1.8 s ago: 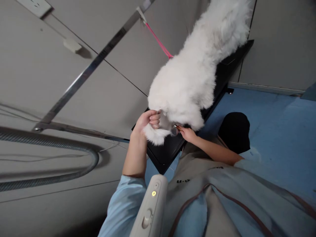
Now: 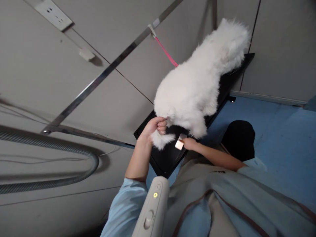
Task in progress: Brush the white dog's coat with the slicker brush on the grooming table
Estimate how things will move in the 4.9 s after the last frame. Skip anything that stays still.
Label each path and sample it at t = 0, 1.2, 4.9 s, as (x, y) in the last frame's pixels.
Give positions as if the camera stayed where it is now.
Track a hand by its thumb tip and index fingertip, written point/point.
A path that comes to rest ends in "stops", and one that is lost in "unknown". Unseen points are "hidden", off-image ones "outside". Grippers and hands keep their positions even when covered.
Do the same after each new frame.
slicker brush with orange handle: (181, 142) (198, 104) (181, 126)
fluffy white dog: (194, 86) (183, 91) hidden
left hand: (165, 120)/(163, 120) (171, 128)/(172, 133) unknown
right hand: (179, 140)/(178, 139) (203, 109)/(199, 103) (194, 125)/(194, 124)

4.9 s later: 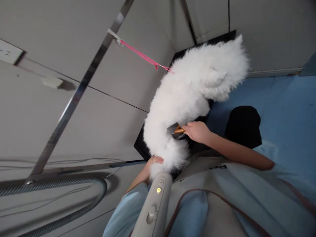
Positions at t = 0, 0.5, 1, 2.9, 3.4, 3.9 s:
slicker brush with orange handle: (177, 131) (182, 132) (199, 123) (188, 121) (182, 129) (190, 123)
right hand: (191, 126)/(190, 125) (194, 130)/(195, 131) (194, 133)/(199, 133) (190, 127)/(195, 128) (189, 124)/(193, 124) (199, 122)/(202, 123)

